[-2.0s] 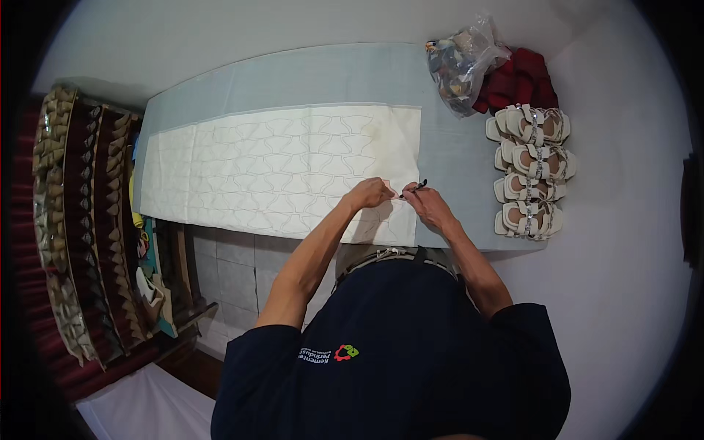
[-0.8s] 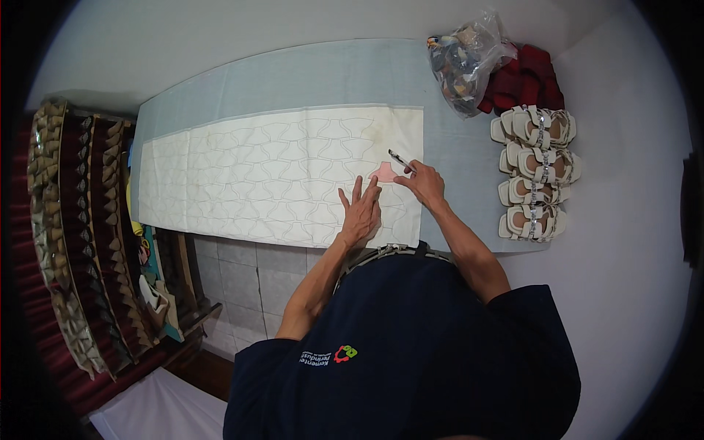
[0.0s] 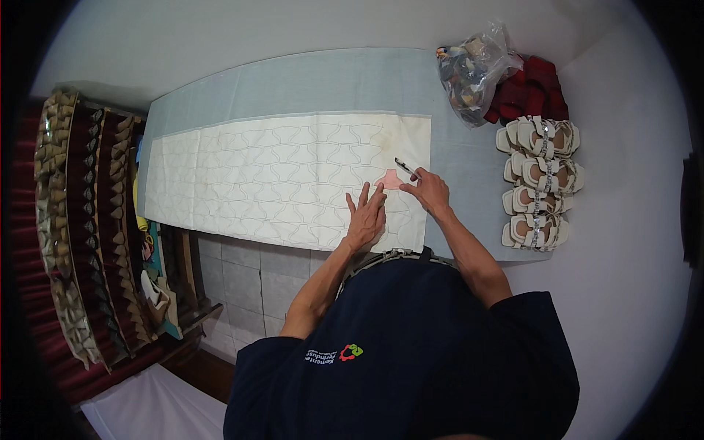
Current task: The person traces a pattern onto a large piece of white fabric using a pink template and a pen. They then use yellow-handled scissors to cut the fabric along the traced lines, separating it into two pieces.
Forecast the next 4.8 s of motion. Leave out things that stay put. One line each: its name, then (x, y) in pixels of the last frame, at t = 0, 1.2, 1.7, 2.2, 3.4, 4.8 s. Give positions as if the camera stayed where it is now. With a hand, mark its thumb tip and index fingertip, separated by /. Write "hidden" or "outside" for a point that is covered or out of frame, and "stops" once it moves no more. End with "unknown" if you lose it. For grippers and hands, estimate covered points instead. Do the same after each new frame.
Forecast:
black pen: (406, 168) (388, 163) (393, 160) (404, 154) (416, 180) (419, 182)
left hand: (382, 212)/(384, 194) (398, 213)/(393, 187) (397, 210)/(395, 185) (392, 212)/(396, 183) (383, 206)/(396, 184) (385, 196)/(396, 190)
right hand: (401, 187)/(417, 182) (378, 171)/(383, 178) (385, 166)/(392, 169) (396, 164)/(394, 160) (406, 182)/(404, 176) (410, 186)/(410, 185)

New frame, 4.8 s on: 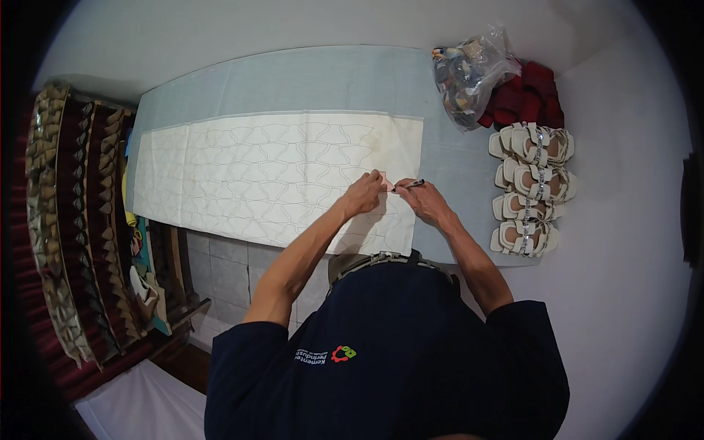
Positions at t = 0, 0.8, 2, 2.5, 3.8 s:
pink template: (386, 183) (378, 173) (376, 161) (376, 159) (370, 163)
black pen: (409, 185) (390, 171) (396, 148) (396, 148) (377, 145)
left hand: (374, 197)/(385, 191) (382, 209)/(379, 194) (379, 199)/(377, 186) (379, 199)/(376, 183) (388, 193)/(382, 167)
right hand: (400, 189)/(399, 187) (391, 179)/(403, 178) (389, 167)/(403, 172) (389, 166)/(403, 171) (366, 152)/(372, 156)

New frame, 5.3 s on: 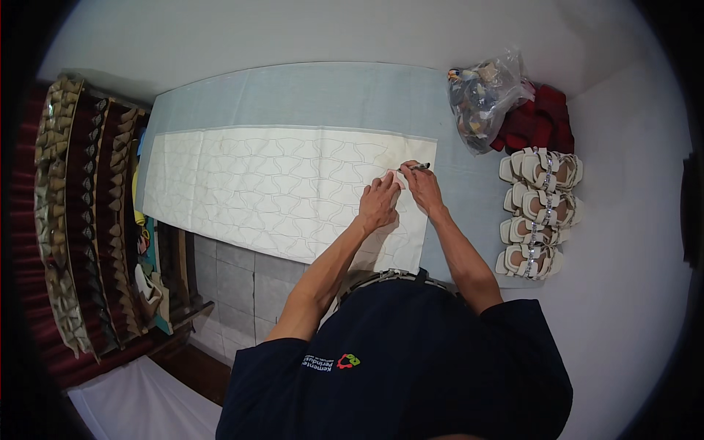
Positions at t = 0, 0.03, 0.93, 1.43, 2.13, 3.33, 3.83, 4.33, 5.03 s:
pink template: (396, 177) (396, 177) (393, 179) (392, 181) (394, 180) (390, 161) (391, 160) (384, 161) (383, 162)
black pen: (415, 167) (415, 167) (407, 191) (400, 188) (424, 181) (407, 156) (419, 145) (404, 145) (388, 144)
left hand: (390, 211)/(397, 186) (390, 211)/(398, 186) (388, 182)/(391, 185) (385, 179)/(391, 184) (383, 201)/(400, 186) (389, 197)/(387, 185) (391, 198)/(390, 172) (397, 196)/(396, 165) (397, 195)/(397, 167)
right hand: (406, 168)/(404, 168) (406, 168)/(404, 168) (395, 189)/(394, 187) (387, 189)/(388, 185) (415, 183)/(415, 185) (403, 169)/(415, 169) (415, 155)/(420, 163) (394, 146)/(391, 150) (379, 150)/(387, 158)

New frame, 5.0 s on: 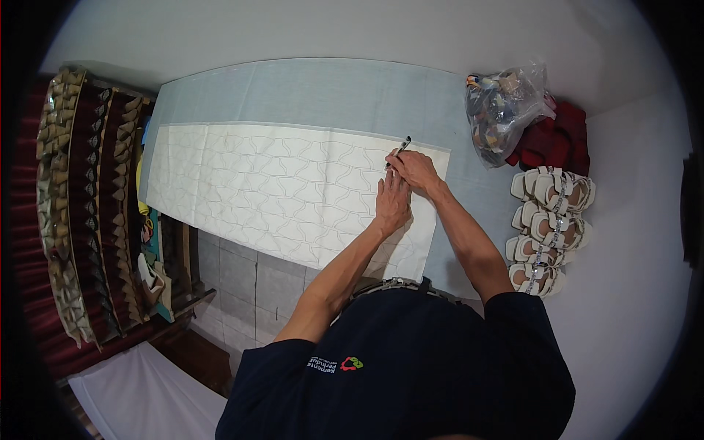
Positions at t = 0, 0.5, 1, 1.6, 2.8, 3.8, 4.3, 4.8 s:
pink template: (393, 168) (401, 165) (403, 162) (405, 163) (403, 170) (407, 166) (402, 164) (410, 202)
black pen: (399, 151) (411, 141) (418, 144) (428, 156) (412, 176) (437, 170) (420, 167) (416, 203)
left hand: (405, 203)/(407, 174) (405, 198)/(410, 174) (402, 199)/(411, 175) (400, 197)/(410, 174) (396, 166)/(403, 171) (400, 174)/(409, 177) (388, 183)/(408, 170) (397, 217)/(406, 196)
right hand: (390, 157)/(397, 164) (403, 152)/(405, 149) (410, 149)/(410, 148) (420, 157)/(417, 157) (399, 176)/(398, 171) (426, 173)/(426, 175) (428, 178)/(430, 174) (421, 212)/(424, 204)

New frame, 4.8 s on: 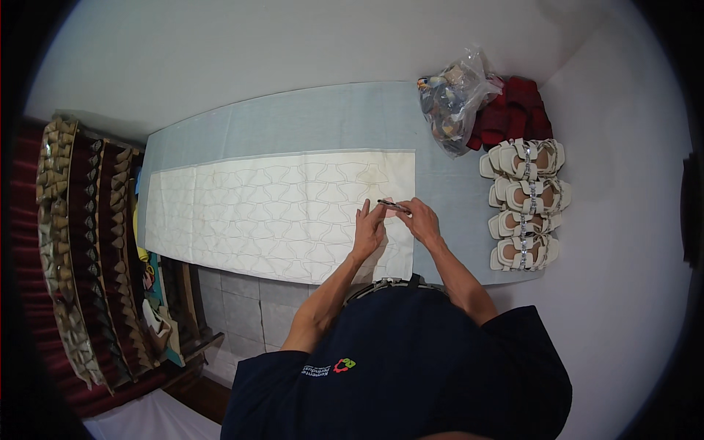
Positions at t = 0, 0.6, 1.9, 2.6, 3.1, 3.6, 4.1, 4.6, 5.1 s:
pink template: (388, 207) (399, 215) (398, 210) (398, 210) (395, 208) (403, 208) (395, 207) (396, 207) (407, 208)
black pen: (394, 206) (413, 204) (416, 195) (416, 195) (419, 186) (422, 183) (408, 194) (418, 196) (436, 205)
left hand: (380, 224)/(383, 201) (390, 238)/(391, 217) (395, 237)/(393, 214) (395, 237)/(395, 213) (401, 239)/(402, 213) (387, 223)/(401, 212) (412, 245)/(403, 212) (408, 241)/(405, 211) (400, 218)/(403, 214)
right hand: (399, 213)/(402, 205) (413, 213)/(419, 205) (408, 209)/(421, 206) (408, 209)/(421, 207) (411, 186)/(410, 194) (409, 181)/(406, 182) (396, 198)/(396, 199) (407, 199)/(410, 200) (421, 207)/(423, 208)

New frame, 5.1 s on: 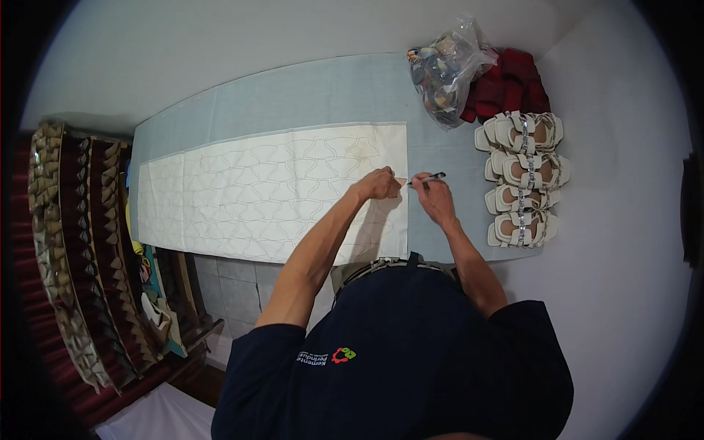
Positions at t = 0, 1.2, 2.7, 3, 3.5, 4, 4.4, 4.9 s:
pink template: (398, 183) (398, 184) (395, 184) (395, 183) (387, 185) (384, 166) stops
black pen: (428, 178) (403, 204) (413, 179) (418, 165) (398, 174) (397, 152) (397, 152) (413, 133)
left hand: (391, 193)/(394, 189) (391, 188)/(389, 191) (389, 194)/(394, 193) (390, 195)/(395, 193) (391, 212)/(391, 191) (385, 193)/(385, 174) stops
right hand: (412, 181)/(414, 182) (393, 202)/(394, 196) (404, 187)/(407, 187) (409, 172)/(412, 174) (401, 180)/(407, 175) (396, 163)/(405, 160) (396, 163)/(405, 160) (411, 142)/(416, 150)

